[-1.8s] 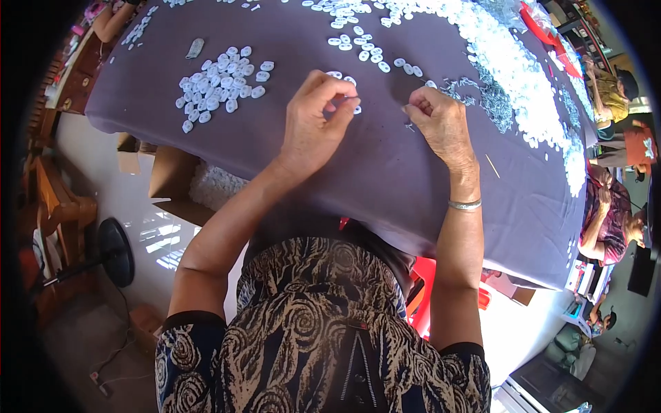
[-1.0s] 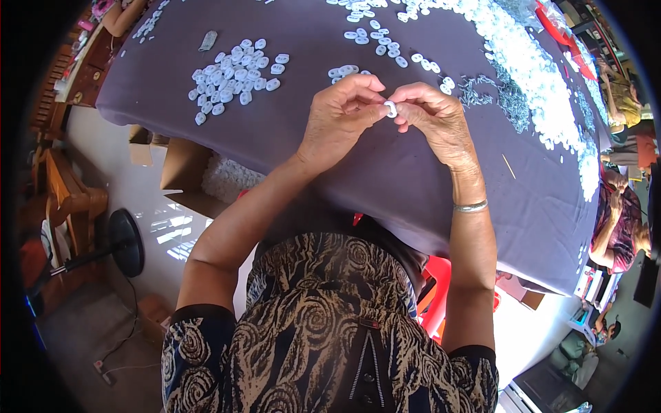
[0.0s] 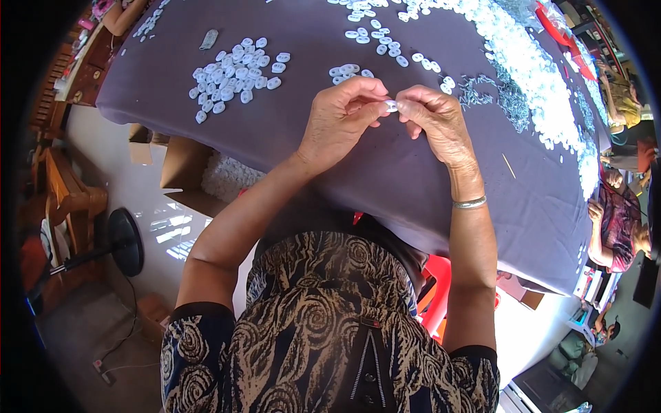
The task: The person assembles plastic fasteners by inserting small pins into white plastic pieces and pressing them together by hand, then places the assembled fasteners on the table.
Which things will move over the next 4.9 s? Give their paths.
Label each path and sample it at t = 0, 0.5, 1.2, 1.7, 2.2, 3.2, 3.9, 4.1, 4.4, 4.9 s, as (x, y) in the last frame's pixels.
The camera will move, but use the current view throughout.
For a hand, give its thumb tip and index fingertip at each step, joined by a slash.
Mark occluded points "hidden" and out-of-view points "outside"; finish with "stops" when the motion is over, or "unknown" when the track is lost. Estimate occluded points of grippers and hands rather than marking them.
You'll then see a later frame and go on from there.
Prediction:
white oval plastic piece: (390, 105) (389, 103) (384, 102) (362, 86) (369, 93) (382, 108) (388, 112) (388, 110) (374, 104) (369, 103)
left hand: (384, 107)/(386, 94) (384, 110)/(386, 89) (380, 107)/(380, 90) (359, 89)/(359, 71) (371, 102)/(374, 85) (379, 111)/(379, 90) (384, 116)/(384, 94) (381, 113)/(383, 93) (377, 114)/(374, 103) (366, 20)/(372, 19)
right hand: (397, 106)/(395, 106) (398, 106)/(395, 103) (393, 106)/(391, 105) (440, 85)/(438, 86) (429, 120)/(433, 118) (405, 96)/(400, 97) (395, 104)/(393, 102) (408, 93)/(407, 94) (445, 81)/(441, 83) (465, 80)/(462, 82)

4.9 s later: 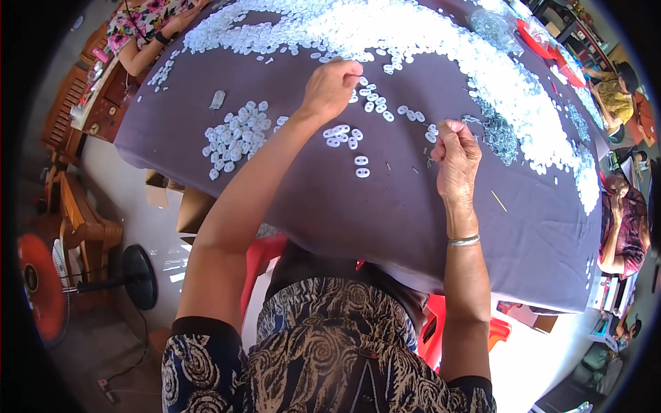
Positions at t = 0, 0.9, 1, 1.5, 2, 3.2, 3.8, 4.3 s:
white oval plastic piece: hidden hidden hidden hidden hidden (392, 142) (388, 153) (378, 155)
left hand: (353, 77)/(359, 76) (375, 89)/(368, 86) (378, 87)/(373, 83) (374, 91)/(366, 86) (380, 119)/(381, 115) (387, 138)/(386, 135) (386, 158)/(386, 145) (373, 158)/(373, 144)
right hand: (446, 125)/(444, 128) (438, 124)/(437, 130) (437, 125)/(437, 130) (433, 125)/(429, 128) (416, 130)/(414, 131) (399, 145)/(398, 143) (398, 153)/(395, 150) (393, 151)/(391, 150)

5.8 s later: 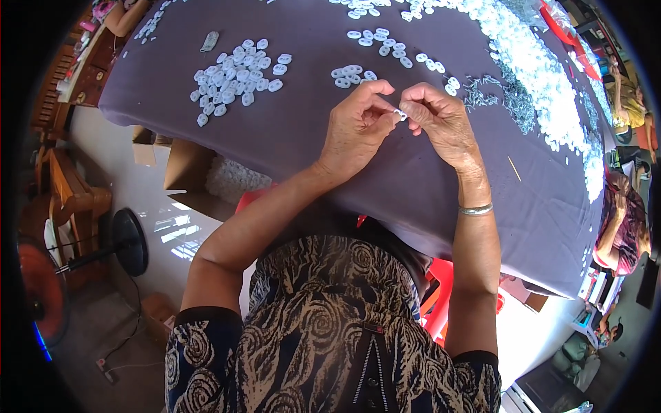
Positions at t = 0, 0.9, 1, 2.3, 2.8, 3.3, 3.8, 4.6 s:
white oval plastic piece: (381, 118) (381, 118) (381, 118) (376, 118) (390, 112) (403, 106) (406, 93) hidden
white oval plastic piece: (400, 115) (389, 107) (387, 103) (366, 84) (364, 83) (380, 96) (395, 112) (396, 113)
small metal pin: hidden (392, 99) (389, 96) hidden hidden (382, 89) (398, 104) (397, 107)
left hand: (395, 117)/(392, 92) (386, 109)/(377, 83) (383, 106)/(374, 80) (362, 84)/(351, 63) (360, 85)/(351, 63) (376, 99)/(368, 78) (390, 115)/(384, 92) (390, 116)/(386, 93)
right hand: (404, 102)/(401, 104) (428, 88)/(425, 88) (426, 91)/(424, 91) (379, 121)/(384, 113) (388, 112)/(386, 102) (407, 105)/(411, 101) (411, 94)/(412, 92) unknown

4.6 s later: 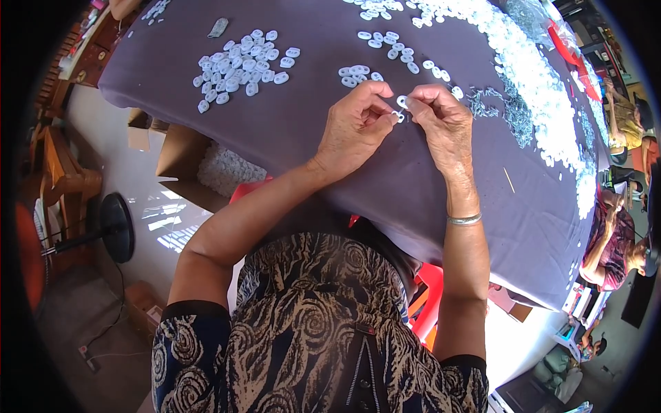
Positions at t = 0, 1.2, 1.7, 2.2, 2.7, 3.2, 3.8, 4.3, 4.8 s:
white oval plastic piece: hidden (395, 104) (399, 108) (399, 112) (395, 120) (394, 114) hidden hidden hidden
left hand: (392, 119)/(391, 96) (391, 113)/(387, 90) (392, 113)/(397, 94) (397, 106)/(397, 95) (393, 112)/(397, 100) (389, 100)/(396, 90) (390, 110)/(396, 115) (393, 101)/(395, 101) (375, 99)/(372, 96)

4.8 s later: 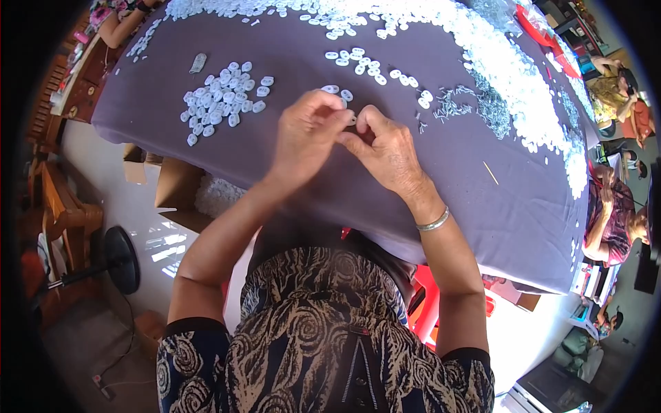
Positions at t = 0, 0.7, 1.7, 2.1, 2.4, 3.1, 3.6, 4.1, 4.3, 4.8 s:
white oval plastic piece: (423, 102) (424, 105) (374, 125) (371, 126) (369, 117) (372, 115) (371, 112) (358, 100) (360, 102) (374, 116)
white oval plastic piece: (427, 96) (427, 94) (421, 102) stops
left hand: (344, 115)/(341, 112) (346, 107)/(344, 95) (336, 87)/(332, 80) (322, 71)/(332, 108) (335, 76)/(336, 115) (363, 114)/(366, 97) (365, 116)/(365, 98) (353, 102)/(350, 82) (356, 104)/(352, 85) (368, 118)/(365, 98)
right hand: (346, 133)/(363, 130) (431, 94)/(434, 87) (394, 116)/(397, 108) (375, 124)/(375, 117) (374, 119)/(370, 111) (383, 114)/(384, 95) (377, 118)/(374, 117) (387, 125)/(391, 121) (382, 128)/(385, 125) (391, 107)/(387, 107)

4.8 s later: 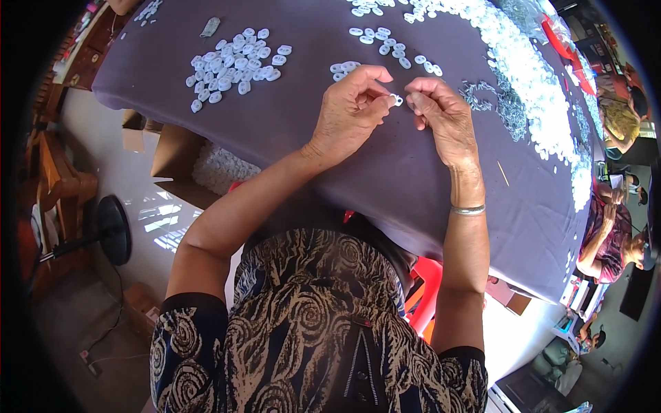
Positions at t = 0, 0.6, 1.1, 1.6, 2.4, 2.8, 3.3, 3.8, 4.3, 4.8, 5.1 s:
white oval plastic piece: (397, 100) (398, 104) (397, 104) (393, 101) (389, 99) (382, 91) (379, 87) (380, 87) (384, 89) (394, 106) (395, 107)
white oval plastic piece: (442, 97) (442, 97) (442, 97) (442, 97) (442, 97) (442, 97) (408, 104) (407, 105) (405, 106) (408, 93) (406, 95)
small metal pin: hidden hidden hidden hidden (393, 93) (386, 84) (382, 80) (383, 80) (387, 82) (397, 100) (400, 101)
left hand: (391, 102)/(390, 81) (393, 106)/(392, 86) (393, 106)/(392, 86) (388, 104)/(388, 82) (385, 100)/(379, 88) (379, 93)/(371, 80) (377, 89)/(367, 78) (377, 90)/(369, 78) (380, 92)/(373, 80) (389, 106)/(386, 87) (391, 109)/(388, 87)
right hand: (415, 94)/(411, 93) (408, 93)/(404, 93) (404, 94)/(400, 93) (398, 93)/(394, 95) (434, 83)/(425, 82) (436, 95)/(435, 91) (412, 109)/(414, 98) (415, 104)/(414, 93) (408, 105)/(412, 99) (413, 94)/(409, 89) (413, 94)/(407, 87)

